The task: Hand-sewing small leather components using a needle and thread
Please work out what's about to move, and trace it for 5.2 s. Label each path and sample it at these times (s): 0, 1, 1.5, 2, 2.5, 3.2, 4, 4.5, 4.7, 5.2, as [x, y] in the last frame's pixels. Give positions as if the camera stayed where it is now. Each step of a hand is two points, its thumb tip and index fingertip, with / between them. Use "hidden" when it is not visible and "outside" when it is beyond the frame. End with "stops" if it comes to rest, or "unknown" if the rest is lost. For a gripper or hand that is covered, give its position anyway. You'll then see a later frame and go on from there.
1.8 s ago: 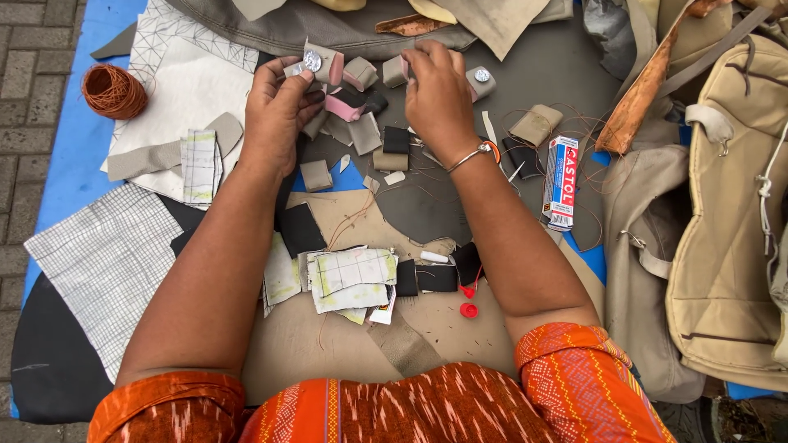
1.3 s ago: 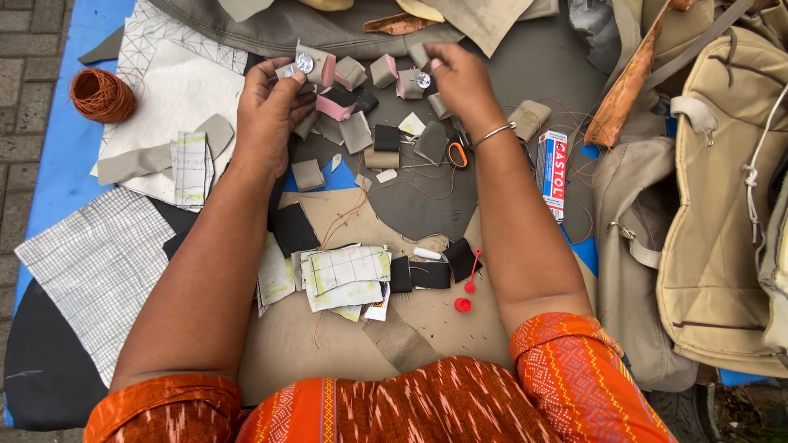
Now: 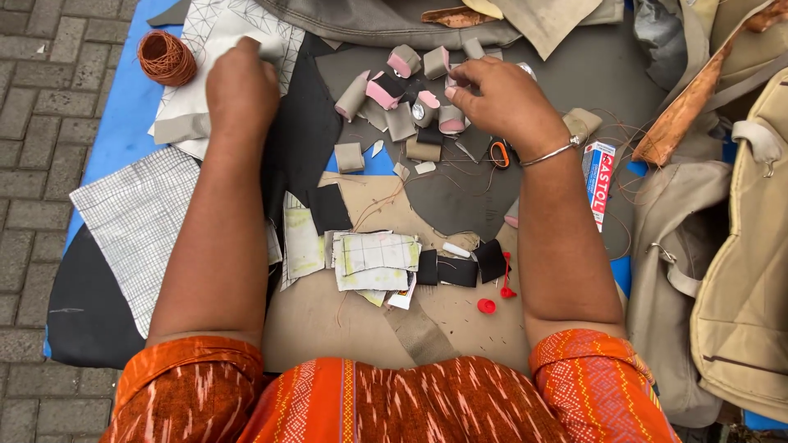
rolled grey and pink leather pouch: [352, 95] [348, 74] [352, 75] [373, 63] [346, 111] [308, 146] stops
rolled beige leather pouch: [350, 156] [350, 156] [387, 122] [417, 125] [358, 149] [349, 169] stops
stack of grid paper patterns: [374, 261] [374, 261] [374, 261] [374, 261] [374, 261] [398, 266] [347, 224] stops
small white glue tube: [403, 293] [403, 293] [403, 293] [403, 293] [403, 293] [404, 267] [405, 238] [397, 237] stops
beige leather square: hidden hidden hidden hidden hidden hidden hidden [377, 242] [364, 210] [367, 209]
black leather square: [427, 267] [427, 267] [427, 267] [427, 267] [427, 267] [427, 267] [425, 271] [450, 230] [448, 228] [394, 186]
black leather square with pale edge: [457, 271] [457, 271] [457, 271] [457, 271] [457, 271] [457, 264] [458, 225] [459, 225] [463, 225] [452, 234]
black leather square with pointed tail: [490, 260] [490, 260] [490, 260] [490, 260] [490, 260] [493, 247] [496, 232] [482, 249] stops
left hand: [259, 68]/[255, 60] [341, 76]/[349, 51] [339, 58]/[355, 51] [364, 59]/[381, 50] [350, 115]/[354, 99] [393, 299]/[417, 233] [370, 302]/[387, 264] [373, 233]/[384, 219] [370, 201]/[382, 177] [389, 196]/[389, 155]
right hand: [452, 93]/[452, 75] [399, 137]/[390, 108] [388, 133]/[385, 103] [439, 116]/[419, 111] [407, 176]/[403, 134] [463, 288]/[462, 250] [424, 287]/[414, 257] [464, 217]/[450, 201] [459, 214]/[444, 194] [422, 194]/[419, 176]

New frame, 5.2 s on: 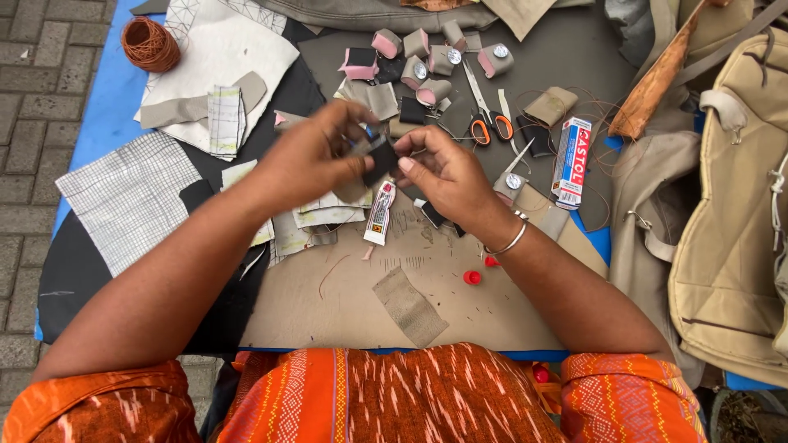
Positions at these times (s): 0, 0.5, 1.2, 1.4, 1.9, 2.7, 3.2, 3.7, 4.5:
shiny silver button: [453, 57] [453, 57] [453, 57] [454, 52] [458, 49] [417, 32] [459, 23] [439, 20] [440, 17]
small grey and pink leather pouch: [442, 60] [442, 60] [442, 60] [442, 55] [445, 58] [405, 35] [381, 36] [440, 157] [440, 157]
grey leather pouch with pink side and button: [510, 186] [510, 186] [504, 182] [500, 178] [500, 178] [470, 152] stops
beige leather square: [352, 182] [317, 143] [264, 84] stops
black leather square: [378, 159] [338, 122] [277, 65] stops
left hand: [371, 162]/[369, 123] [358, 39]/[347, 26] [384, 85]/[378, 57] [387, 89]/[384, 61] [405, 83]/[403, 55] [404, 51]/[397, 25] [374, 52]/[378, 28] [421, 29]/[412, 15] [424, 27]/[415, 21]
right hand: [404, 161]/[401, 145] [509, 73]/[507, 63] [463, 70]/[458, 54] [445, 72]/[451, 35] [456, 56]/[457, 35] [416, 49]/[416, 12] [465, 24]/[463, 4] [444, 40]/[438, 19] [445, 36]/[440, 20]

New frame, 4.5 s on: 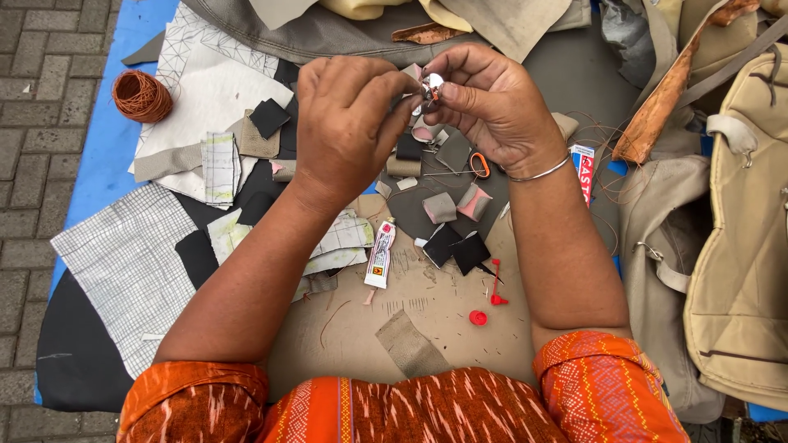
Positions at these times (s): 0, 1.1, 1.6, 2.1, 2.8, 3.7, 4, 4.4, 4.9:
orange and black scissors: [478, 162] [478, 162] [478, 162] [478, 162] [478, 162] [478, 162] [478, 162] [478, 162] [482, 143]
shiny silver button: [432, 85] [420, 100] [415, 114] [424, 92] [421, 85] [415, 92] [417, 96] stops
left hand: [416, 90]/[406, 84] [415, 95]/[409, 96] [409, 116]/[400, 105] [389, 79]/[395, 68] [418, 100]/[419, 66] [416, 105]/[416, 84] [417, 108]/[416, 88] [414, 106]/[412, 87] [413, 111]/[408, 89]
right hand: [439, 91]/[433, 73] [424, 102]/[421, 85] [421, 111]/[415, 93] [431, 100]/[428, 78] [429, 87]/[435, 74] [432, 97]/[434, 98] [429, 100]/[433, 102] [444, 89]/[445, 88] [488, 162]/[504, 145]

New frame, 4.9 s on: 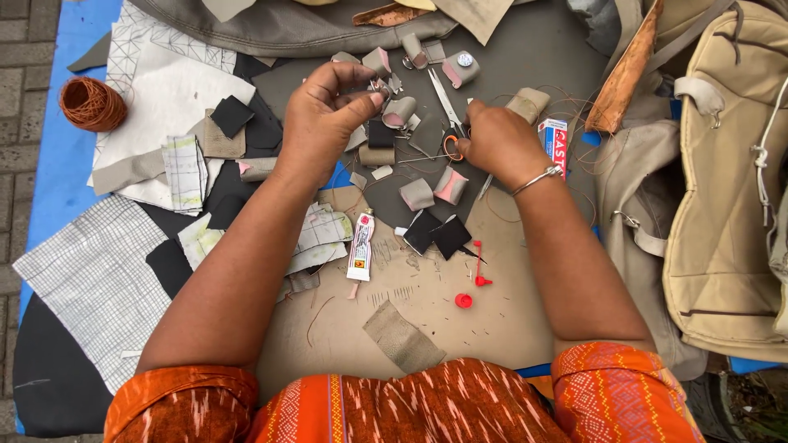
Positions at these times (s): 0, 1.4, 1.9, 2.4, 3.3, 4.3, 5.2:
orange and black scissors: [453, 126] [478, 57] [466, 80] [425, 125] [401, 134] stops
shiny silver button: [379, 87] [394, 106] [382, 83] [352, 57] [356, 64] [361, 71] [363, 74]
left hand: [377, 99]/[370, 77] [393, 115]/[390, 94] [380, 93]/[380, 71] [353, 67]/[342, 40] [358, 76]/[343, 58] [365, 77]/[349, 61] [365, 80]/[352, 69]
right hand: [462, 144]/[476, 126] [476, 90]/[490, 46] [457, 92]/[450, 78] [453, 133]/[403, 149] [415, 150]/[390, 152] [423, 133]/[389, 138] [412, 139]/[390, 145]

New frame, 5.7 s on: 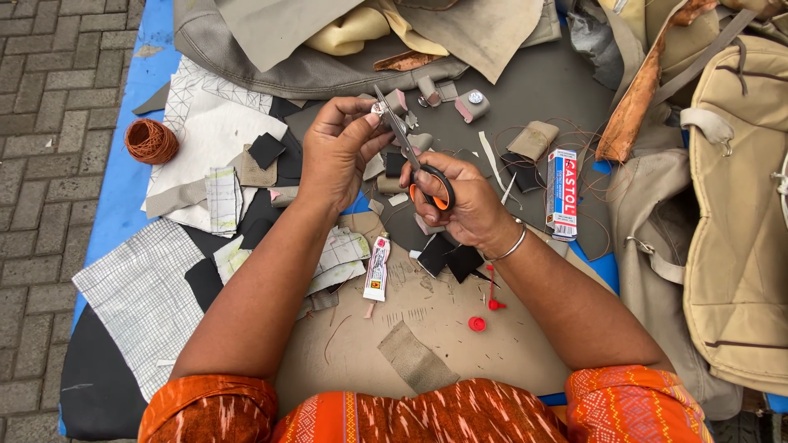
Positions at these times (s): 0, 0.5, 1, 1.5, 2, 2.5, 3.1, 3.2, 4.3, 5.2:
orange and black scissors: [414, 160] [416, 156] [414, 156] [412, 156] [398, 159] [463, 109] [466, 128] [466, 135] stops
shiny silver button: [378, 110] [381, 117] [390, 124] [389, 132] [366, 118] [348, 107] [365, 115] [373, 117] [396, 129] [408, 134]
sewing needle with thread: hidden hidden hidden hidden hidden [442, 190] [442, 190] [442, 190] hidden [467, 50]
left hand: [377, 112]/[371, 102] [384, 122]/[376, 112] [394, 132]/[386, 120] [391, 137]/[386, 127] [367, 126]/[359, 117] [351, 117]/[343, 100] [364, 117]/[361, 98] [369, 120]/[364, 104] [390, 134]/[394, 121] [406, 143]/[405, 126]
right hand: [418, 169]/[405, 175] [417, 168]/[402, 170] [428, 157]/[406, 166] [420, 161]/[405, 171] [410, 170]/[399, 172] [453, 154]/[467, 120] [474, 144]/[483, 118] [454, 140]/[452, 126] [461, 183]/[458, 182] [450, 87]/[459, 80]

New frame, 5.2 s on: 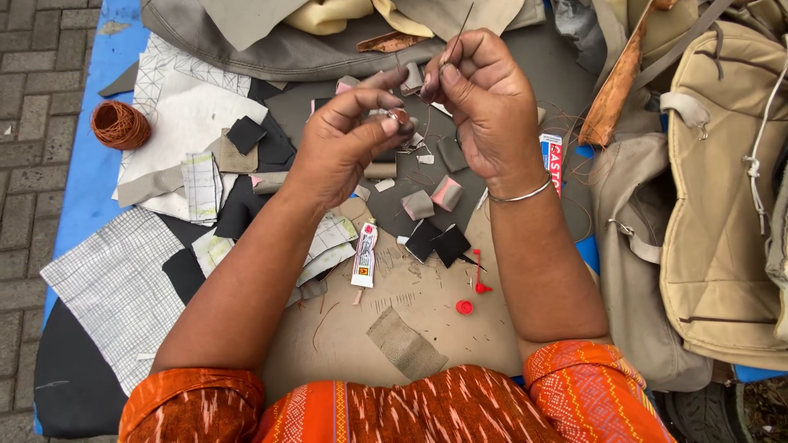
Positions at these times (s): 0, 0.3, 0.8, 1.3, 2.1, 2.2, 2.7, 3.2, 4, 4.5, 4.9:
shiny silver button: [399, 118] [393, 114] [404, 126] [435, 186] [420, 194] [421, 198] [416, 199] [358, 82] [348, 68] [351, 73] [363, 83]
sewing needle with thread: [461, 30] [451, 38] [481, 25] [493, 25] [533, 19] [545, 17] [559, 15] [402, 88] [389, 91] [365, 93] [371, 93]
left hand: [396, 128]/[396, 110] [392, 124]/[391, 106] [399, 134]/[400, 116] [429, 191]/[436, 177] [416, 199]/[422, 189] [415, 202]/[424, 192] [410, 204]/[421, 191] [355, 91]/[351, 68] [351, 87]/[340, 52] [353, 89]/[344, 58] [365, 96]/[359, 70]
right hand: [442, 69]/[451, 62] [434, 76]/[442, 68] [454, 60]/[460, 55] [469, 55]/[476, 50] [521, 37]/[521, 33] [534, 33]/[534, 31] [554, 27]/[551, 22] [434, 90]/[424, 84] [420, 96]/[412, 95] [394, 111]/[388, 107] [392, 108]/[387, 104]

